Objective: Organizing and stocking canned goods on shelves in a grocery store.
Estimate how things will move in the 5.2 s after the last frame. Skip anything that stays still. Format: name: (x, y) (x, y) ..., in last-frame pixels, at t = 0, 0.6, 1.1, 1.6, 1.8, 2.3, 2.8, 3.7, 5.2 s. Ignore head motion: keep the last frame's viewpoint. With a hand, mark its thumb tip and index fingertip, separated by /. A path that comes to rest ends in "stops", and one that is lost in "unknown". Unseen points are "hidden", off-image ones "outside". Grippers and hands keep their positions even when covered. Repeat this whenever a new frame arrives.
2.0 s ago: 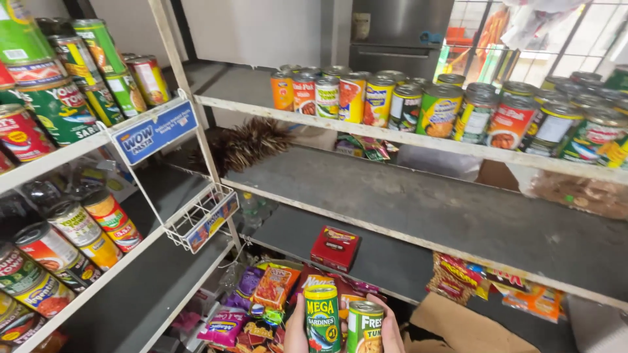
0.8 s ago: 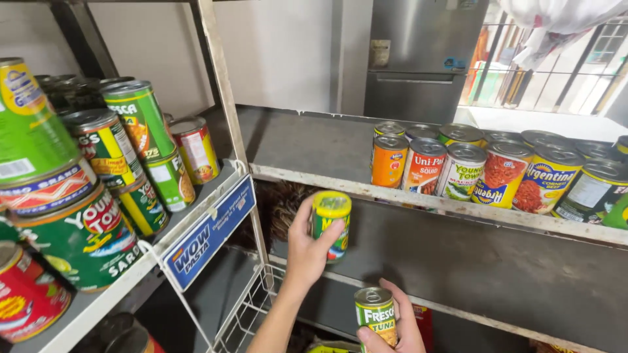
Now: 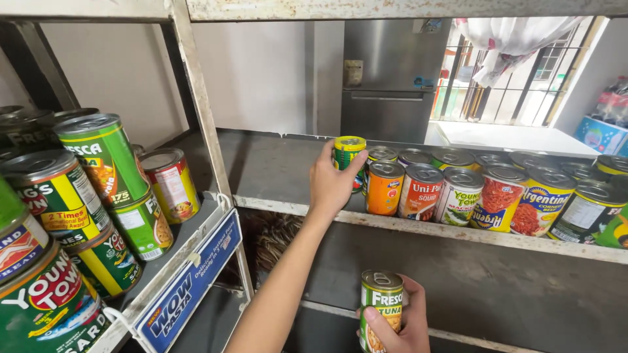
green Mega sardines can: (349, 163) (352, 166) (351, 178) (351, 178) (351, 178) (351, 178) (351, 178) (351, 178) hidden
green Fresca tuna can: (382, 310) (375, 319) (398, 297) (379, 230) (363, 195) (354, 185) (356, 181) (356, 194) hidden
left hand: (366, 153)/(342, 139) (364, 163)/(342, 144) (365, 204)/(370, 201) (379, 227)/(372, 200) (362, 191)/(351, 166) (353, 178)/(338, 154) (359, 177)/(337, 153) (367, 289)/(356, 252) unknown
right hand: (369, 310)/(392, 280) (365, 316)/(386, 285) (423, 280)/(420, 264) (404, 221)/(403, 209) (390, 196)/(390, 178) (366, 200)/(375, 170) (367, 193)/(379, 165) outside/(434, 323) outside

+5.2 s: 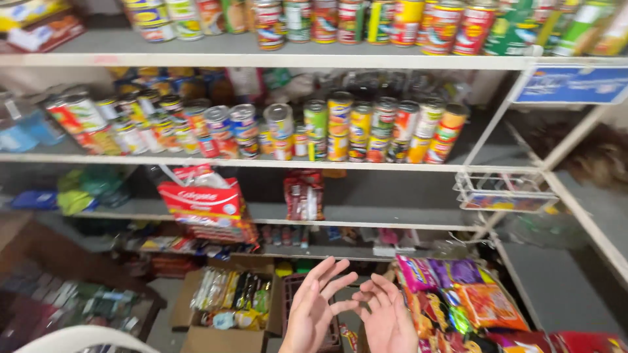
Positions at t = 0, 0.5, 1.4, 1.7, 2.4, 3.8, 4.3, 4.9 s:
white Young's Town can: (184, 19) (184, 19) (184, 19) (184, 19) (181, 6) (248, 107) (395, 269) outside
red Young's Town can: (269, 24) (269, 24) (269, 24) (269, 24) (263, 20) (338, 168) outside outside
left hand: (313, 280)/(332, 258) (234, 253)/(254, 234) (194, 34)/(173, 8) (202, 20)/outside (199, 24)/outside (228, 91)/(252, 75) (395, 247)/(435, 237) outside
right hand: (403, 298)/(377, 278) (334, 260)/(312, 248) (253, 40)/(258, 34) (255, 37)/(261, 15) (255, 44)/outside (325, 170)/(348, 146) outside outside

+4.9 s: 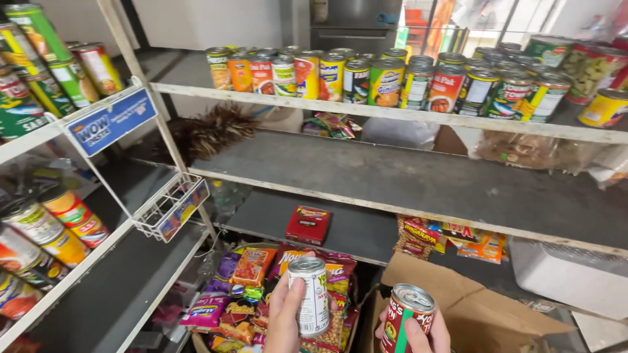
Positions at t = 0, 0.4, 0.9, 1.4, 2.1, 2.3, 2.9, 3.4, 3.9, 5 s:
white Young's Town can: (309, 296) (320, 291) (242, 232) (175, 153) (178, 86) (197, 65) (225, 67) (199, 55) stops
red Young's Town can: (406, 320) (415, 318) (348, 269) (260, 202) (241, 184) (246, 186) (244, 185) (223, 159) (178, 106) (207, 71)
left hand: (301, 277)/(312, 256) (314, 271)/(323, 253) (238, 220)/(247, 201) (172, 145)/(177, 130) (180, 81)/(180, 65) (201, 60)/(192, 45) (229, 59)/(220, 45) (202, 58)/(189, 42) (185, 106)/(191, 96) (219, 65)/(198, 52)
right hand: (409, 319)/(405, 294) (416, 318)/(415, 295) (350, 270)/(352, 252) (260, 203)/(266, 189) (244, 178)/(248, 173) (247, 183)/(252, 178) (244, 183)/(251, 179) (218, 166)/(243, 144) (184, 124)/(193, 101) (218, 140)/(226, 127)

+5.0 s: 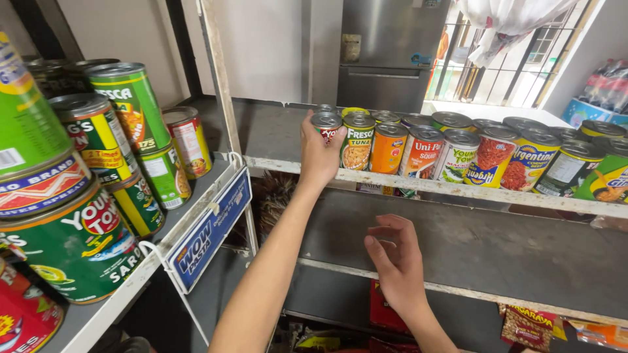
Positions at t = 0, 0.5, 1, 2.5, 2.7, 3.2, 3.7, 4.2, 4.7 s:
left hand: (343, 128)/(308, 110) (348, 131)/(315, 113) (453, 292)/(440, 258) outside unknown
right hand: (369, 240)/(379, 221) (392, 266)/(401, 244) (496, 332)/(492, 302) outside outside outside outside unknown

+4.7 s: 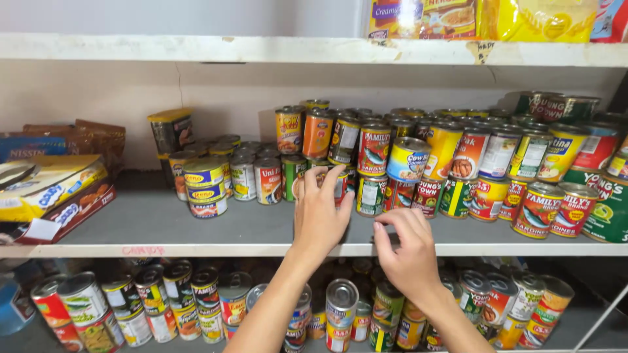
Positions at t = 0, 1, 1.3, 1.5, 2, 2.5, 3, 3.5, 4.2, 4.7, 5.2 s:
red Family's sardines can: (341, 185) (331, 188) (332, 186) (333, 184) (326, 169) (323, 136) (330, 147) (439, 225) hidden hidden hidden
red Family's sardines can: (374, 149) (374, 149) (374, 149) (366, 145) (362, 144) (365, 145) (387, 158) (530, 247) hidden hidden hidden
left hand: (351, 196)/(340, 166) (344, 195)/(331, 172) (343, 195)/(327, 170) (343, 195)/(328, 169) (339, 174)/(312, 153) (338, 140)/(302, 118) (347, 157)/(305, 123) (457, 235)/(409, 175) unknown
right hand: (380, 225)/(382, 221) (354, 175)/(384, 143) (353, 162)/(395, 132) (349, 163)/(387, 136) (350, 158)/(380, 129) (350, 162)/(382, 132) (373, 173)/(412, 140) (481, 252)/(583, 229) unknown

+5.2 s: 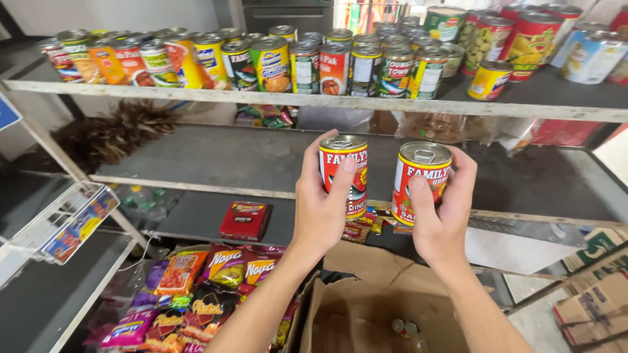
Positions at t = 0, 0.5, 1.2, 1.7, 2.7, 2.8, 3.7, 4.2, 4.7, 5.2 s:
red Family's sardines can: (343, 176) (348, 137) (363, 106) (371, 98) (399, 25) (399, 24) (399, 31) (405, 32) (403, 28) (405, 25)
red Family's sardines can: (421, 183) (413, 143) (440, 49) (440, 39) (443, 18) stops
left hand: (351, 159)/(335, 135) (356, 121)/(347, 99) (373, 89)/(362, 72) (381, 82)/(366, 64) (410, 10)/outside (409, 8)/outside (409, 13)/outside (416, 18)/outside (420, 22)/outside (413, 40)/outside
right hand: (415, 178)/(439, 151) (404, 144)/(429, 120) (435, 46)/(452, 28) (433, 36)/(450, 24) (432, 63)/(451, 42) (427, 69)/(448, 44) (422, 76)/(446, 40) (423, 78)/(448, 43) (423, 82)/(446, 47) (428, 83)/(450, 51)

